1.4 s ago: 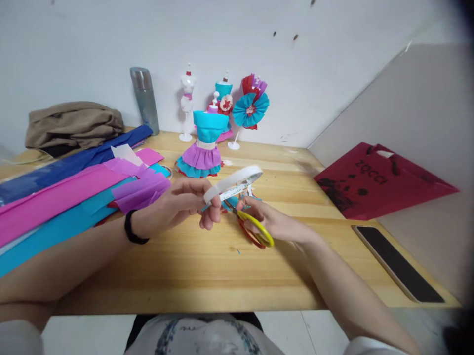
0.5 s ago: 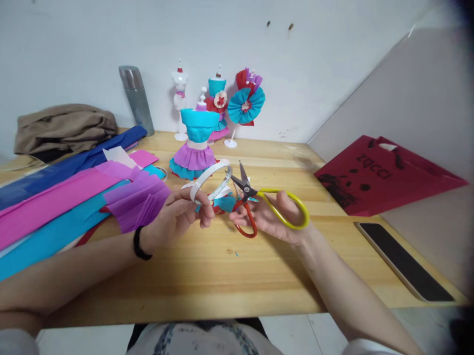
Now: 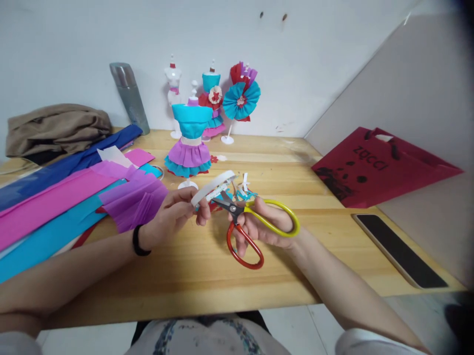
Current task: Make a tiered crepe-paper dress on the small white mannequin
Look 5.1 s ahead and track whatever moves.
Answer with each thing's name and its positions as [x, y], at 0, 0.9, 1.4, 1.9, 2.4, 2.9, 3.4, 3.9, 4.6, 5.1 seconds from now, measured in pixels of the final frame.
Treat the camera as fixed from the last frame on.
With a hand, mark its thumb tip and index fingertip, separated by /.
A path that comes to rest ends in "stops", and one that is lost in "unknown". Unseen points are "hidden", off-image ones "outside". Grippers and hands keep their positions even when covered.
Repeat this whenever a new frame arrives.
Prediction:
white tape roll: [214, 190] [210, 177] [218, 184] [225, 190] [221, 178] [222, 176] [226, 172] [226, 178] [221, 187] [224, 208]
scissors with red and yellow handles: [250, 219] [216, 240] [213, 244] stops
left hand: [200, 206]/[205, 211] [198, 196]/[203, 203] [202, 198]/[205, 206] [199, 200]/[207, 205] [187, 189]/[212, 176] [198, 185]/[204, 183] [196, 178]/[197, 190] [198, 185]/[199, 192] [197, 188]/[203, 192] [203, 214]/[212, 214]
right hand: [249, 196]/[229, 222] [218, 247]/[211, 233] [212, 223]/[201, 219] unknown

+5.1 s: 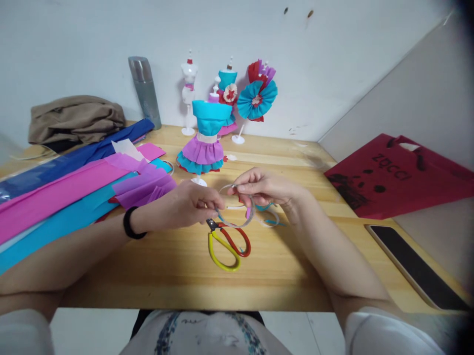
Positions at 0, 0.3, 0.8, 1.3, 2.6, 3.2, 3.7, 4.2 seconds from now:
white tape roll: [235, 206] [233, 207] [212, 201] stops
purple crepe paper sheet: [143, 186] [143, 186] [143, 186] [143, 186] [143, 186] [139, 187] [126, 154] [133, 165]
long pink crepe paper: [67, 189] [67, 189] [67, 189] [67, 189] [67, 189] [67, 189] outside outside
left hand: [214, 211]/[223, 212] [206, 214]/[212, 220] [211, 211]/[211, 211] [201, 211]/[208, 211] [132, 161]/[131, 162] [147, 175]/[150, 174] [130, 143]/[123, 146] [135, 155]/[133, 154]
right hand: [235, 190]/[230, 195] [228, 186]/[231, 192] [229, 215]/[236, 222] [224, 213]/[226, 220] unknown

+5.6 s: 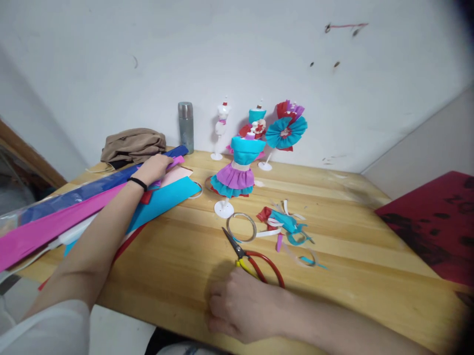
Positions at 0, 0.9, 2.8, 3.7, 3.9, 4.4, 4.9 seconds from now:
purple crepe paper sheet: [173, 163] [167, 206] [151, 195] [152, 189] [164, 184] [165, 186] [173, 188]
folded purple crepe strip: hidden hidden hidden hidden [167, 220] [180, 245] [180, 245]
long teal crepe paper: [159, 202] [111, 220] [148, 202] [143, 208] [89, 237] stops
left hand: [170, 169]/[174, 168] [182, 197]/[184, 197] [170, 181]/[182, 178] [180, 172]/[182, 151] [179, 167]/[180, 162] [169, 186]/[168, 187] [173, 184]/[175, 181]

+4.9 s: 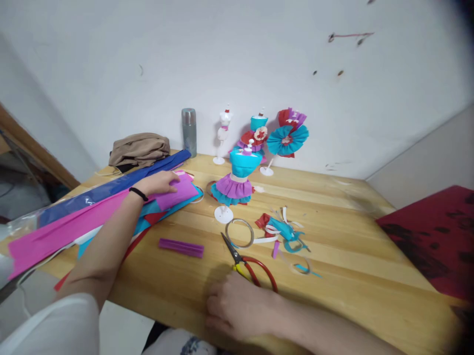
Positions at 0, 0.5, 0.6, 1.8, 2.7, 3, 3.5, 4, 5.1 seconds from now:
purple crepe paper sheet: [176, 192] [185, 197] [188, 202] [186, 211] [189, 207] stops
small pale crepe scrap: [163, 171] [163, 171] [163, 171] [163, 171] [163, 171] [163, 171] [189, 193] [187, 189] [187, 189]
left hand: [176, 189]/[178, 186] [180, 196]/[182, 197] [188, 201]/[185, 204] [216, 207]/[222, 205] [199, 184]/[201, 183] [168, 185]/[169, 185] [172, 184]/[173, 182] [182, 201]/[193, 193] [165, 197]/[163, 189]

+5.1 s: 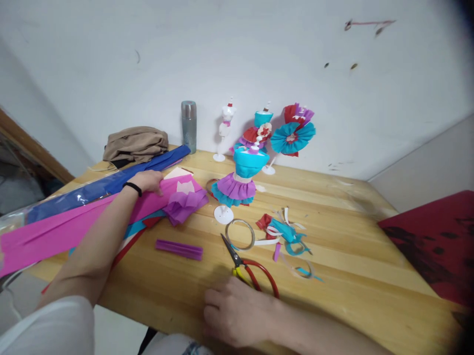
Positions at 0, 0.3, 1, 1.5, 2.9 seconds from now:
long pink crepe paper: [85, 221] [84, 223] [92, 239] [96, 238] [96, 238]
dark blue crepe paper: [113, 183] [113, 183] [113, 183] hidden [141, 157]
small pale crepe scrap: [185, 186] [176, 177] hidden hidden hidden
left hand: [162, 195]/[161, 186] [156, 177]/[151, 173] [192, 190]/[180, 190] unknown
right hand: [203, 330]/[214, 323] [203, 333]/[214, 321] [203, 332]/[214, 320] [203, 332]/[213, 320] [262, 263]/[267, 241]

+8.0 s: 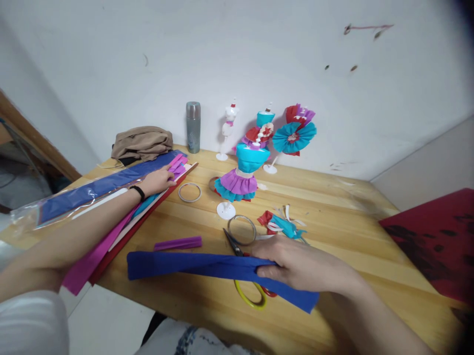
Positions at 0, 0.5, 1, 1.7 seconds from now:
long pink crepe paper: [118, 225] [117, 227] [121, 225] [125, 206]
long red crepe paper: [135, 229] [135, 232] [132, 234] [113, 246]
long cream crepe paper: [139, 216] [143, 209] [127, 230] hidden
left hand: [176, 182]/[173, 183] [172, 178]/[172, 180] [170, 185]/[180, 183] [172, 193]/[185, 189]

